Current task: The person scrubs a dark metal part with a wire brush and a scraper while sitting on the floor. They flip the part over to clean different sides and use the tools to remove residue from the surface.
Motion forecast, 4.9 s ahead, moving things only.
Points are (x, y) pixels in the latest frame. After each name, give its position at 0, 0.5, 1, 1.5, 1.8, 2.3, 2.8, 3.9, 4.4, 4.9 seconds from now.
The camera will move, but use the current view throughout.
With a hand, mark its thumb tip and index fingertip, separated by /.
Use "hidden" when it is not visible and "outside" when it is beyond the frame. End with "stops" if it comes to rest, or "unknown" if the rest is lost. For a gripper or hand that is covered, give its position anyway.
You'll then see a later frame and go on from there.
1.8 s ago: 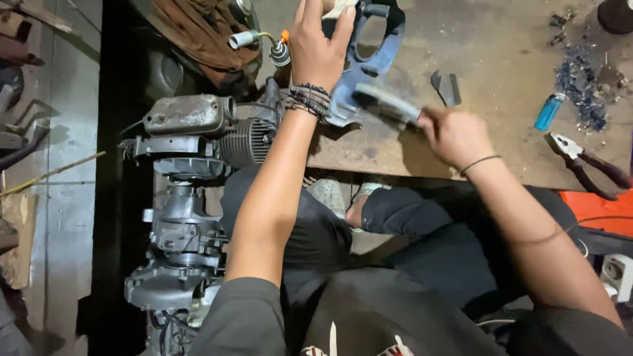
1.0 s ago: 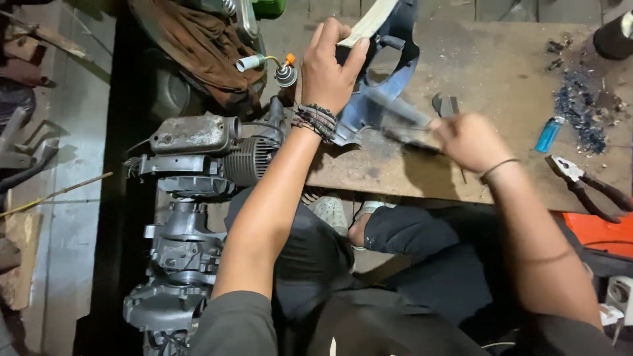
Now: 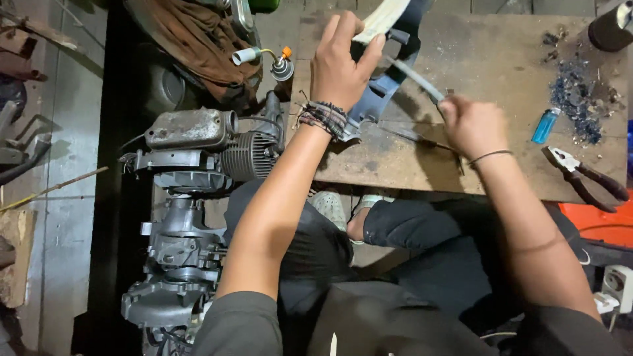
dark blue cover with white rim: (386, 57) (371, 61) (378, 53) (378, 63) (378, 66) (384, 71) (379, 71) (398, 70) (392, 67) (388, 65)
wire brush with red handle: (427, 89) (421, 91) (420, 97) (409, 103) (409, 104) (408, 103) (403, 106) (418, 97) (413, 96) (425, 80)
left hand: (376, 36)/(358, 37) (356, 30)/(341, 36) (365, 26)/(351, 29) (373, 33)/(352, 33) (368, 36)/(348, 35) (374, 41)/(354, 38) (369, 39)/(350, 36) (392, 48)/(372, 41) (383, 42)/(364, 38) (382, 39)/(361, 36)
right hand: (441, 108)/(441, 111) (441, 105)/(444, 112) (435, 115)/(438, 120) (429, 117)/(432, 114) (432, 116)/(433, 113) (428, 116)/(430, 112) (422, 116)/(426, 113) (429, 108)/(433, 115) (426, 104)/(434, 109) (424, 101)/(431, 106)

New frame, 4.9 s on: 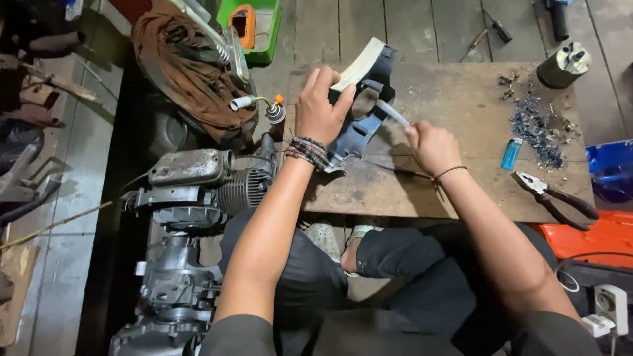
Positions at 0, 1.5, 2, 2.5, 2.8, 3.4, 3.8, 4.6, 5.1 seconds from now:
dark blue cover with white rim: (361, 106) (360, 105) (363, 106) (357, 103) (347, 101) (359, 103) (348, 110) (350, 110) (352, 107)
wire brush with red handle: (400, 119) (395, 112) (383, 135) (387, 156) (387, 149) (382, 162) stops
left hand: (354, 86)/(337, 85) (352, 82)/(338, 85) (353, 86)/(339, 87) (344, 83)/(332, 85) (331, 80)/(320, 85) (351, 87)/(333, 84) (333, 86)/(321, 88) (337, 89)/(322, 88) (343, 88)/(328, 87)
right hand: (400, 136)/(408, 140) (405, 123)/(419, 123) (398, 139)/(398, 158) (406, 160)/(413, 166) (400, 163)/(411, 162) (396, 170)/(405, 169) (394, 172)/(402, 171) (390, 181)/(405, 180) (401, 182)/(409, 183)

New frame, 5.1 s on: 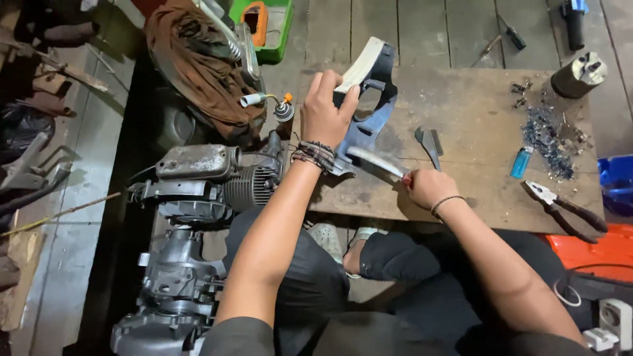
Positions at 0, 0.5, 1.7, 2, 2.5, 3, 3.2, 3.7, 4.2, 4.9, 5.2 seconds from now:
dark blue cover with white rim: (364, 106) (362, 105) (367, 108) (364, 109) (363, 108) (360, 107) (362, 107) (361, 111) (360, 111) (342, 106) (347, 107)
left hand: (356, 86)/(340, 85) (351, 87)/(336, 89) (358, 91)/(343, 94) (353, 91)/(339, 94) (355, 92)/(339, 95) (348, 88)/(333, 91) (350, 90)/(335, 91) (351, 91)/(336, 94) (344, 91)/(333, 91) (317, 83)/(306, 90) (324, 86)/(313, 91)

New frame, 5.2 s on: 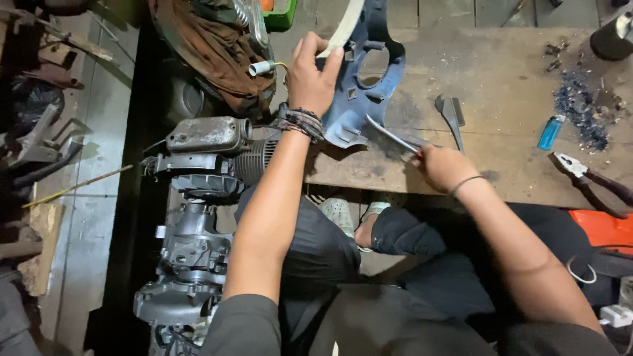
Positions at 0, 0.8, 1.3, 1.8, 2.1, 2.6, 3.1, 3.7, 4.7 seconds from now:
dark blue cover with white rim: (362, 72) (364, 73) (368, 71) (344, 71) (343, 70) (352, 69) (350, 72) (355, 71) (365, 71)
wire brush with red handle: (401, 141) (397, 131) (397, 120) (376, 122) (379, 109) (385, 118) (393, 128) (388, 112) (400, 124)
left hand: (337, 48)/(326, 55) (331, 48)/(323, 52) (340, 44)/(329, 49) (306, 41)/(302, 51) (305, 42)/(301, 53) (320, 41)/(312, 51) (324, 43)/(313, 53) (332, 44)/(320, 54) (350, 44)/(333, 51)
right hand: (417, 161)/(424, 158) (404, 150)/(414, 151) (408, 142)/(420, 143) (389, 135)/(405, 135) (388, 130)/(404, 132) (397, 134)/(411, 138) (408, 142)/(420, 143) (409, 132)/(422, 134) (420, 138)/(427, 143)

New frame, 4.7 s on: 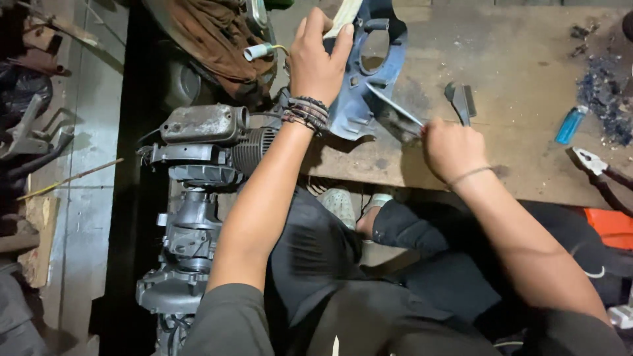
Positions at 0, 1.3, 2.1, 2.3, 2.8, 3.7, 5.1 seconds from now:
dark blue cover with white rim: (365, 59) (353, 59) (369, 62) (379, 66) (373, 64) (370, 65) (363, 68)
wire brush with red handle: (405, 114) (412, 138) (417, 117) (404, 132) (408, 129) (387, 125) (421, 135)
left hand: (348, 28)/(329, 36) (322, 28)/(306, 42) (345, 36)/(331, 39) (349, 38)/(336, 38) (339, 37)/(328, 38) (342, 38)/(330, 39) (352, 34)/(333, 39)
right hand: (425, 129)/(433, 135) (433, 150)/(443, 152) (431, 137)/(443, 140) (422, 146)/(433, 152) (419, 144)/(437, 149) (397, 139)/(419, 146) (442, 149)/(452, 156)

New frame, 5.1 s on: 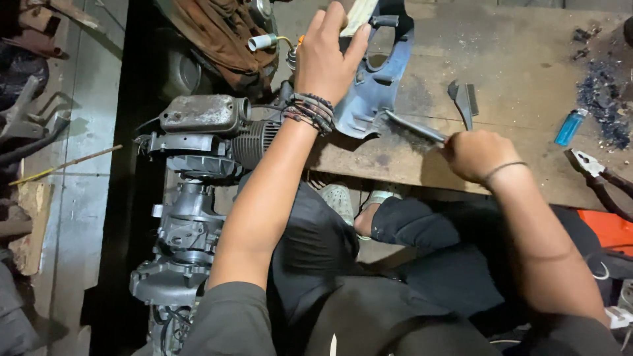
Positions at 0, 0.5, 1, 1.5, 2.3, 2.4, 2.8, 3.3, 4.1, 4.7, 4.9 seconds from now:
dark blue cover with white rim: (374, 61) (371, 59) (383, 52) (381, 56) (390, 61) (390, 59) (383, 62) (386, 61) (369, 58) (380, 62) (381, 62)
wire brush with red handle: (425, 133) (422, 117) (412, 123) (411, 115) (417, 124) (415, 110) (409, 119) (451, 102) (435, 110) (494, 84) (501, 75)
left hand: (364, 26)/(344, 29) (357, 24)/(336, 31) (375, 21)/(353, 22) (381, 15)/outside (391, 16)/outside (392, 18)/outside (377, 21)/outside (382, 25)/outside (352, 18)/(330, 28) (361, 26)/(343, 30) (362, 28)/(343, 30)
right hand: (447, 147)/(456, 154) (442, 139)/(454, 140) (442, 136)/(444, 138) (439, 130)/(443, 136) (441, 136)/(450, 140) (438, 132)/(445, 134) (438, 137)/(439, 137) (477, 123)/(480, 125) (451, 129)/(465, 136) (502, 108)/(516, 114) (509, 102)/(523, 105)

